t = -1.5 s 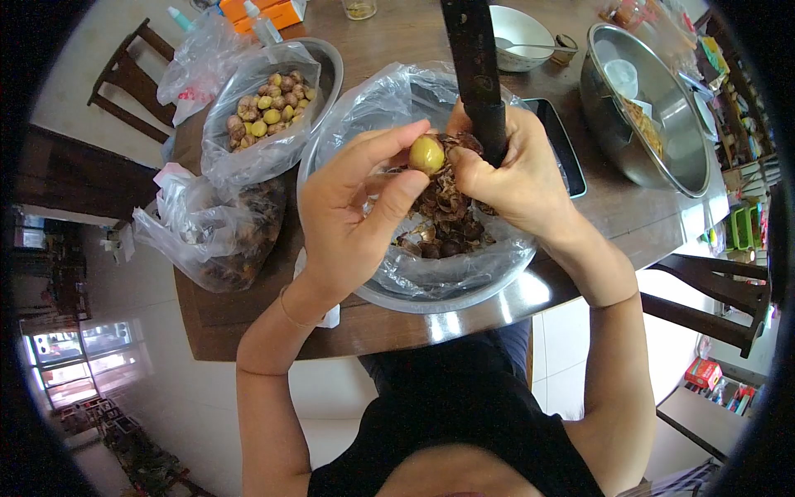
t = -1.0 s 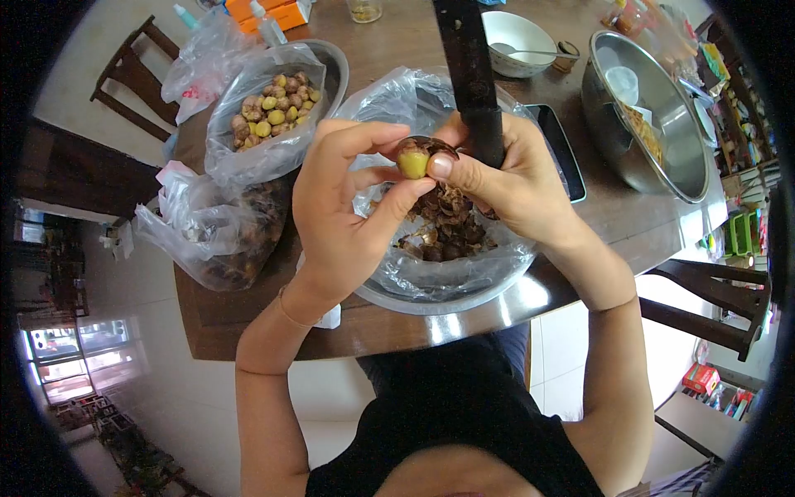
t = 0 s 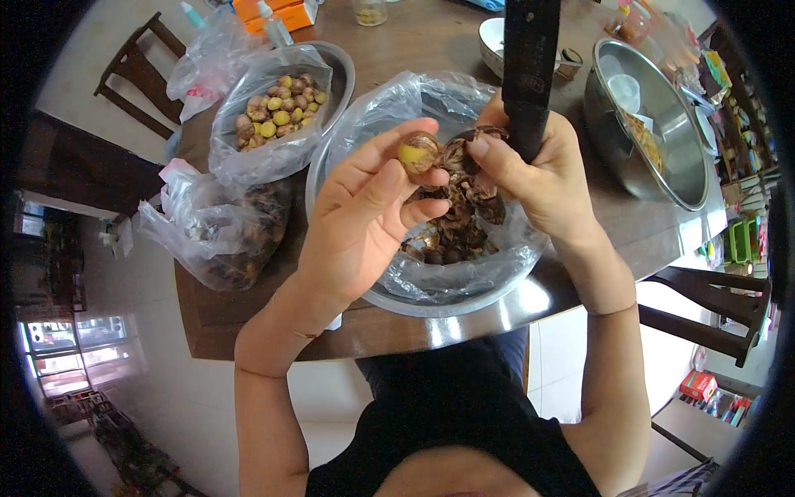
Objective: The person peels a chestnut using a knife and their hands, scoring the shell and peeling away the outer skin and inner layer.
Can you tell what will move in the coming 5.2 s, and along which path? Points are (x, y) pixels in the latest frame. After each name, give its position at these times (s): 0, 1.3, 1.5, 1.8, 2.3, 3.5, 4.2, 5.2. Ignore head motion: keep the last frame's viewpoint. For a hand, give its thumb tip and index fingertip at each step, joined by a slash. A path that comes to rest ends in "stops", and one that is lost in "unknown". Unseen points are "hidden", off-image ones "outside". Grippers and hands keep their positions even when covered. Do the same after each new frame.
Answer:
large dark-bladed knife: (529, 68) (552, 55) (540, 70) (523, 71) (519, 80) (515, 79) (490, 79) (494, 83)
yellow chestnut: (417, 153) (422, 181) (427, 188) (434, 193) (441, 193) (438, 188) (445, 191) (441, 185)
left hand: (385, 160)/(424, 124) (421, 202)/(414, 159) (419, 205)/(421, 164) (420, 201)/(441, 171) (422, 201)/(441, 177) (420, 199)/(434, 173) (427, 193)/(442, 174) (433, 196)/(445, 175)
right hand: (473, 144)/(481, 145) (471, 180)/(463, 153) (452, 195)/(455, 171) (452, 190)/(456, 184) (458, 187)/(460, 190) (457, 175)/(456, 176) stops

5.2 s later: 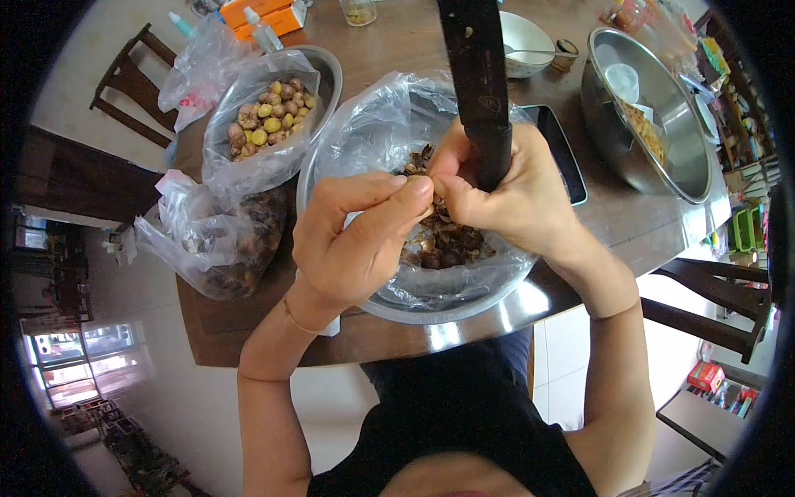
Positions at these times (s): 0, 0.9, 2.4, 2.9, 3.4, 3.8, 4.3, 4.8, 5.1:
large dark-bladed knife: (478, 81) (514, 81) (518, 77) (535, 80) (523, 79) (476, 81) (462, 64) (497, 88) (457, 92)
yellow chestnut: (426, 193) (412, 178) (404, 183) (407, 190) (398, 180) (411, 188) (401, 171) (411, 189) (416, 202)
left hand: (419, 204)/(427, 184) (408, 193)/(401, 172) (411, 209)/(390, 163) (411, 209)/(386, 166) (409, 206)/(385, 157) (421, 209)/(403, 171) (385, 182)/(415, 144) (430, 225)/(404, 160) (442, 236)/(409, 177)
right hand: (440, 187)/(447, 185) (441, 183)/(450, 173) (450, 176)/(454, 169) (431, 194)/(441, 162) (446, 180)/(448, 162) (447, 189)/(454, 170) (459, 143)/(457, 136) (447, 182)/(452, 173) (459, 185)/(452, 170)

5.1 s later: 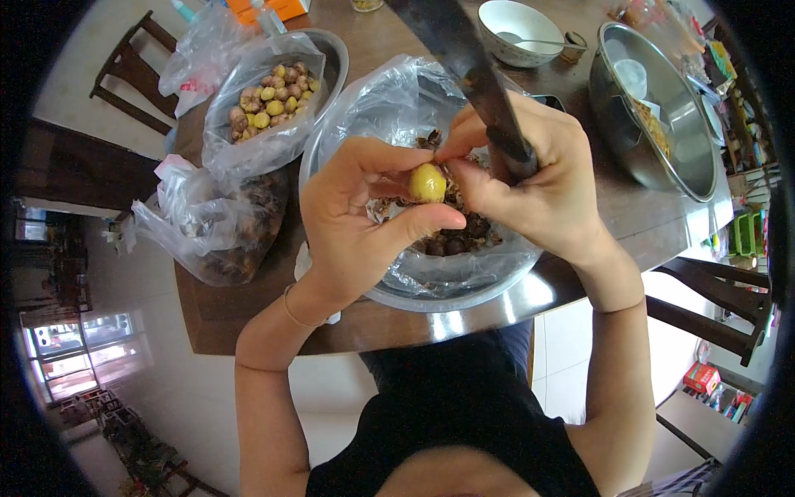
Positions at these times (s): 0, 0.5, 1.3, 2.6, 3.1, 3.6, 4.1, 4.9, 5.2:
large dark-bladed knife: (472, 72) (487, 72) (505, 82) (505, 69) (459, 67) (447, 53) (519, 70) (499, 74) (512, 70)
yellow chestnut: (427, 183) (425, 182) (432, 190) (420, 173) (429, 176) (422, 167) (415, 166) (424, 173) (420, 167)
left hand: (453, 220)/(420, 157) (456, 215)/(425, 157) (460, 220)/(433, 172) (440, 203)/(411, 161) (448, 206)/(424, 160) (432, 194)/(425, 135) (430, 192)/(411, 142) (442, 202)/(420, 162) (432, 196)/(415, 154)
right hand: (472, 167)/(465, 151) (462, 173)/(461, 156) (457, 183)/(471, 168) (456, 170)/(455, 153) (459, 172)/(472, 155) (475, 118)/(475, 117) (460, 169)/(465, 157) (452, 167)/(462, 152) (464, 165)/(466, 149)

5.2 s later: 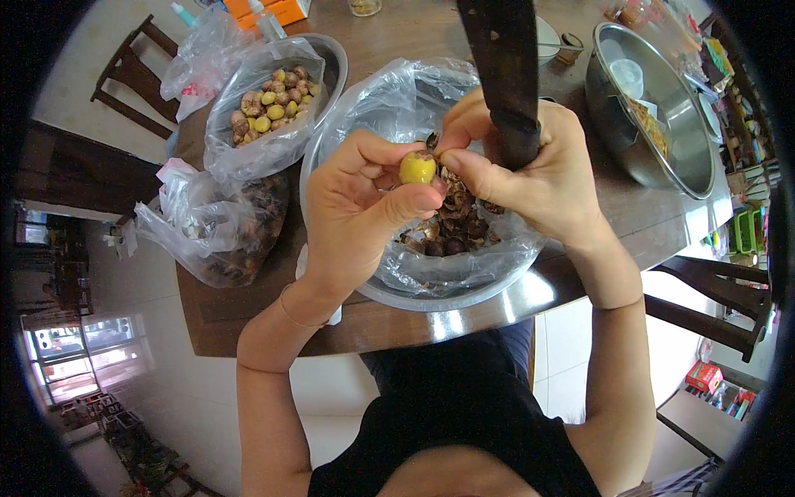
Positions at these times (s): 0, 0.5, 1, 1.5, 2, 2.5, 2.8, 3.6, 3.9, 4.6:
large dark-bladed knife: (506, 72) (496, 69) (479, 51) (524, 56) (521, 69) (507, 73) (503, 73) (510, 75) (511, 71) (444, 67)
yellow chestnut: (417, 168) (428, 165) (414, 162) (408, 145) (408, 160) (426, 170) (426, 174) (428, 177) (424, 170) (423, 158)
left hand: (429, 195)/(413, 155) (433, 185)/(431, 137) (401, 183)/(414, 118) (389, 162)/(401, 116) (416, 186)/(395, 132) (417, 182)/(409, 161) (418, 185)/(412, 161) (426, 193)/(419, 155) (424, 193)/(416, 138) (422, 182)/(414, 123)
right hand: (460, 164)/(462, 149) (465, 153)/(468, 127) (465, 123)/(456, 115) (472, 139)/(464, 130) (448, 166)/(452, 160) (456, 164)/(459, 163) (454, 171)/(458, 169) (459, 176)/(462, 178) (463, 171)/(466, 173) (455, 163)/(468, 150)

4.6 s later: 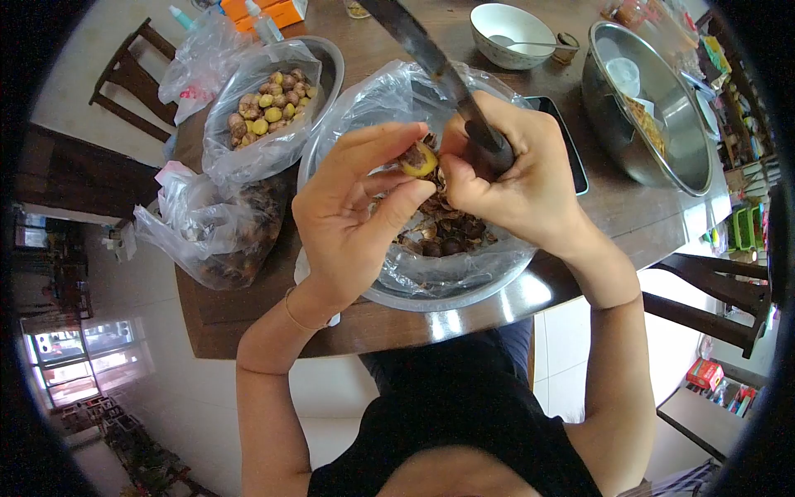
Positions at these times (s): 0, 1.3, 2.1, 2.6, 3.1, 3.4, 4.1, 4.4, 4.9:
large dark-bladed knife: (437, 68) (487, 75) (500, 65) (502, 67) (481, 67) (452, 69) (499, 61) (488, 55) (485, 65)
yellow chestnut: (417, 159) (416, 162) (419, 158) (415, 151) (413, 158) (417, 162) (421, 150) (405, 147) (400, 153)
left hand: (417, 183)/(408, 124) (415, 186)/(400, 150) (388, 165)/(407, 123) (405, 172)/(405, 119) (417, 186)/(405, 133) (423, 186)/(409, 143) (397, 165)/(412, 119) (392, 160)/(404, 104) (399, 179)/(392, 135)
right hand: (450, 164)/(462, 150) (455, 168)/(460, 156) (463, 141)/(466, 137) (483, 143)/(473, 138) (451, 157)/(453, 141) (447, 160)/(456, 145) (457, 133)/(454, 124) (459, 113)/(462, 105) (457, 132)/(449, 112)

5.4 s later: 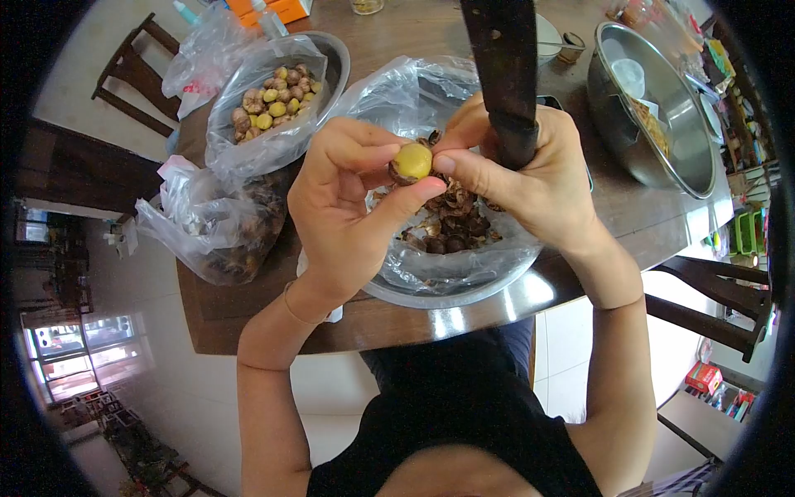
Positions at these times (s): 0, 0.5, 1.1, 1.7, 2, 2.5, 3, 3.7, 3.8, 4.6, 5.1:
yellow chestnut: (411, 163) (419, 167) (412, 160) (423, 157) (413, 145) (402, 140) (411, 158) (414, 155) (410, 152) (420, 156) (408, 135)
left hand: (429, 190)/(389, 156) (431, 192)/(399, 164) (423, 190)/(389, 151) (400, 164)/(427, 130) (370, 143)/(424, 112) (394, 160)/(394, 115) (423, 181)/(393, 148) (424, 185)/(400, 144) (418, 185)/(396, 144) (385, 160)/(427, 137) (367, 129)/(414, 108)
right hand: (447, 163)/(455, 156) (450, 163)/(458, 159) (453, 165)/(460, 163) (467, 143)/(474, 138) (472, 124)/(477, 123) (457, 153)/(454, 143) (444, 158)/(446, 148) (450, 157)/(457, 158) (454, 156)/(457, 158) (466, 150)/(470, 144) (477, 132)/(479, 127)

